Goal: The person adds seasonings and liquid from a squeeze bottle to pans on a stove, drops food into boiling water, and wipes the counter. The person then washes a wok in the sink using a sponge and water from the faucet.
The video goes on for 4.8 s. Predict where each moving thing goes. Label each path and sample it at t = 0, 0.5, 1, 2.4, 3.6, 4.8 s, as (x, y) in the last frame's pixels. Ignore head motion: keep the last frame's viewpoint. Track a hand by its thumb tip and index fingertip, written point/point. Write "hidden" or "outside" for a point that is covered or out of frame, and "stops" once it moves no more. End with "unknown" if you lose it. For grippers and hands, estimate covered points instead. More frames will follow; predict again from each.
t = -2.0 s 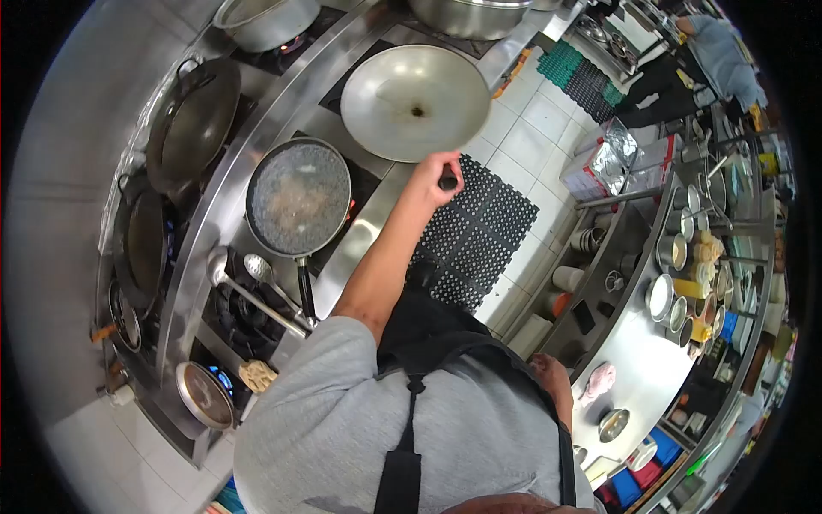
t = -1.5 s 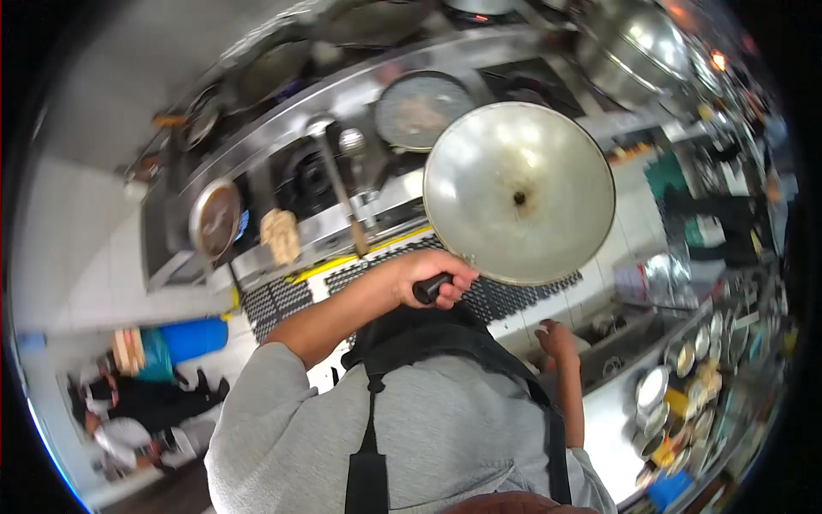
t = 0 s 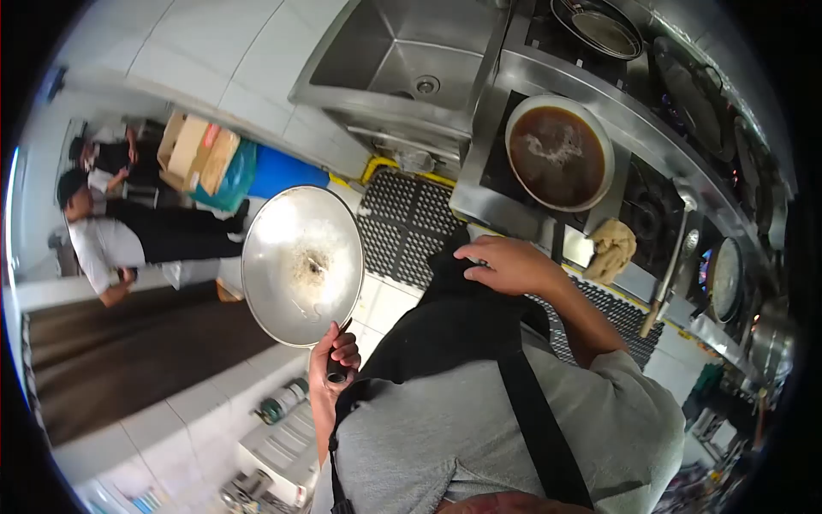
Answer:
silver wok with black handle: (303, 267) (320, 53) (383, 8) (412, 10) (390, 8) (385, 10)
light blue sponge: hidden outside outside outside (362, 18) (411, 10)
left hand: (331, 320)/(335, 332) (312, 108)/(310, 114) (347, 40)/(344, 42) (381, 33)/(372, 36) (359, 35)/(352, 39) (357, 34)/(350, 39)
right hand: (474, 271)/(466, 253) (492, 138)/(494, 123) (424, 67)/(438, 59) outside (369, 17)/(377, 10) (408, 13)/(411, 7)

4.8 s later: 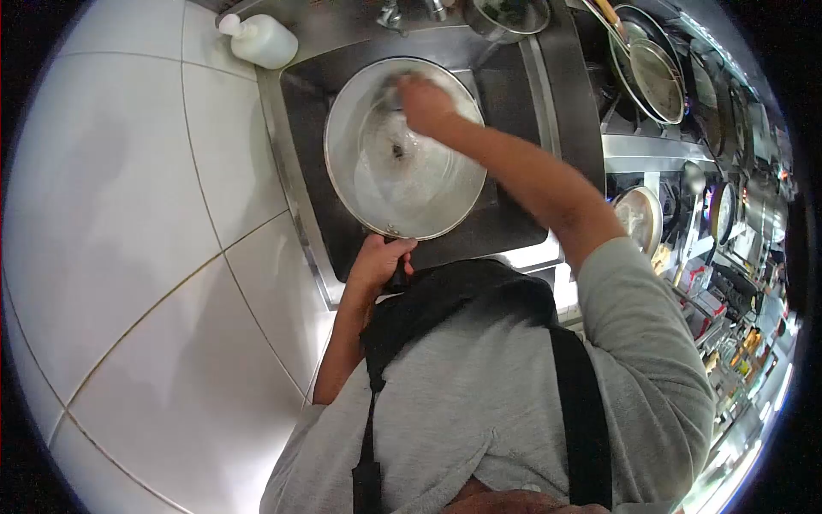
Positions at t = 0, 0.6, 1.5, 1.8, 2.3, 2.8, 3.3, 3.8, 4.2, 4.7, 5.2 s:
silver wok with black handle: (402, 150) (412, 146) (394, 144) (428, 161) (435, 157) (382, 140) (382, 149) (391, 147) (409, 123) (421, 110) (384, 82)
light blue sponge: (396, 93) (355, 148) (423, 181) (366, 115) (394, 114) (491, 12) (502, 9) stops
left hand: (413, 239)/(407, 252) (419, 237)/(412, 247) (400, 228)/(396, 237) (437, 246)/(427, 246) (435, 244)/(425, 249) (391, 223)/(385, 234) (394, 229)/(386, 239) (396, 221)/(389, 231) (402, 196)/(394, 211) (404, 157)/(399, 163) (433, 87)/(419, 74)
right hand: (407, 111)/(399, 92) (385, 147)/(375, 128) (425, 172)/(419, 157) (390, 123)/(379, 105) (414, 129)/(405, 107) (506, 22)/outside (404, 36)/(409, 36) (364, 25)/(384, 31) (420, 26)/(399, 38) (417, 28)/(406, 43) (428, 44)/(427, 41)

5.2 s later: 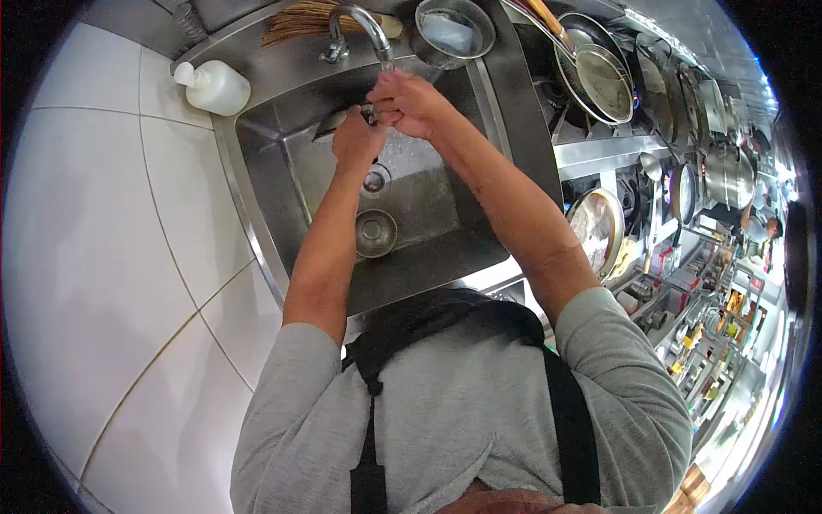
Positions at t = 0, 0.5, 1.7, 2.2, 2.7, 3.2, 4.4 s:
silver wok with black handle: (337, 122) (361, 112) (392, 144) (374, 143) (373, 129) (361, 141) (349, 172)
left hand: (385, 122)/(370, 110) (388, 135)/(392, 131) (366, 153)/(367, 122) (361, 159)/(355, 125) (365, 156)/(353, 126) (324, 162)/(311, 133) (356, 246)/(355, 249)
right hand: (377, 82)/(375, 79) (373, 121)/(367, 105) (368, 103)/(352, 106) (367, 111)/(358, 112) (380, 82)/(369, 88) (376, 110)/(366, 110) (398, 170)/(405, 163)

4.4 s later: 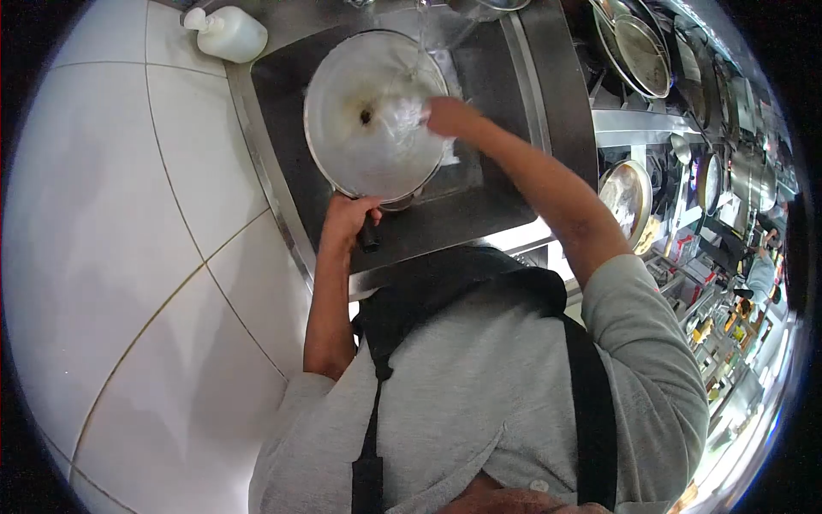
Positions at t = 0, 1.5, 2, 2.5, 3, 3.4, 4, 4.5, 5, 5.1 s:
silver wok with black handle: (374, 117) (388, 123) (391, 116) (393, 118) (392, 119) (388, 119) (391, 118) (375, 118) stops
right hand: (426, 120)/(432, 113) (441, 159)/(438, 141) (432, 81)/(417, 62) (436, 87)/(425, 72) (452, 104)/(447, 94) (455, 123)/(444, 109) (427, 85)/(416, 70) (436, 124)/(434, 106) (386, 49)/(384, 44) (396, 45)/(395, 43)

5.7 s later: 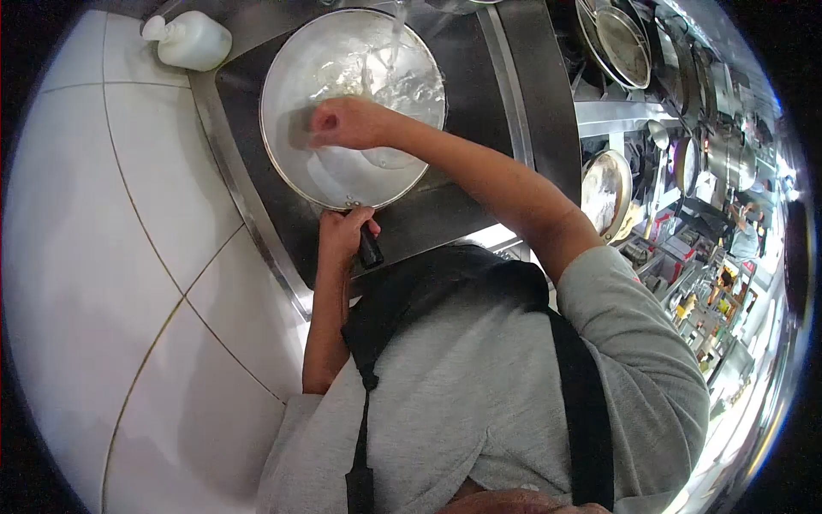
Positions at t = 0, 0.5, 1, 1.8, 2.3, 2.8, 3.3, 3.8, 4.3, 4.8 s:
silver wok with black handle: (353, 108) (342, 110) (347, 116) (339, 117) (291, 130) (310, 118) (332, 123) (342, 123) (341, 124) (353, 135)
dark green scouring pad: hidden hidden hidden hidden hidden hidden (366, 121) (355, 77) (372, 82) (371, 92)
left hand: (368, 208)/(371, 210) (365, 210)/(366, 213) (368, 211)/(370, 213) (356, 206)/(357, 204) (334, 217)/(334, 214) (343, 204)/(345, 203) (357, 211)/(361, 211) (366, 218)/(366, 215) (357, 216)/(358, 214) (370, 221)/(372, 225)
right hand: (316, 141)/(315, 134) (381, 72)/(374, 54) (370, 76)/(377, 40) (403, 75)/(409, 60) outside outside (375, 131)/(375, 125) (372, 90)/(356, 74) (387, 98)/(371, 87) (393, 108)/(377, 103)

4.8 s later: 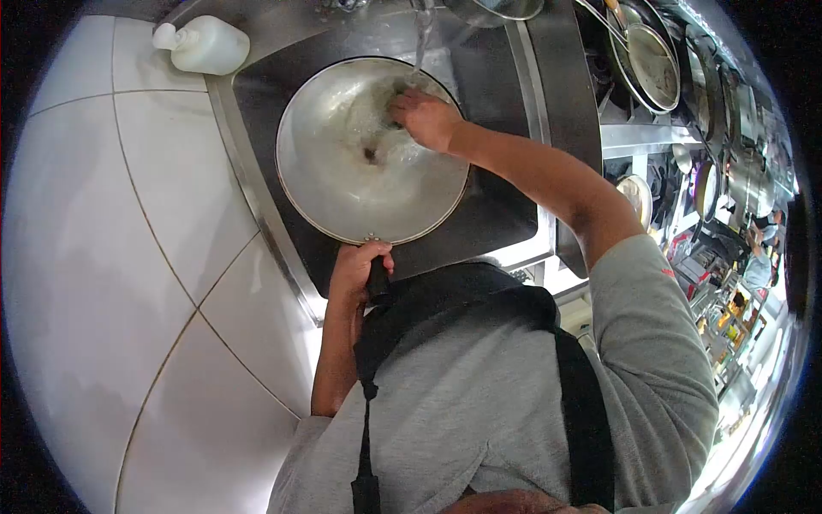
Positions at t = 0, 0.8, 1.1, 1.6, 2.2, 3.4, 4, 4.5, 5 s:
silver wok with black handle: (371, 152) (389, 151) (370, 146) (376, 151) (404, 154) (409, 96) (427, 113) (426, 102) (421, 137)
dark green scouring pad: (393, 103) (347, 93) (364, 187) (399, 109) (384, 86) outside outside outside hidden
left hand: (384, 241)/(386, 244) (405, 243)/(405, 243) (378, 229)/(380, 233) (384, 239)/(386, 243) (410, 236)/(410, 241) (370, 135)/(362, 101) (389, 111)/(386, 78) (384, 103)/(388, 80) (391, 226)/(388, 229)
right hand: (414, 122)/(398, 115) (370, 112)/(350, 100) (381, 189)/(360, 181) (414, 124)/(396, 114) (392, 104)/(387, 97) (397, 69)/(381, 64) (400, 75)/(389, 72) (397, 45)/(393, 52) (398, 78)/(387, 65)

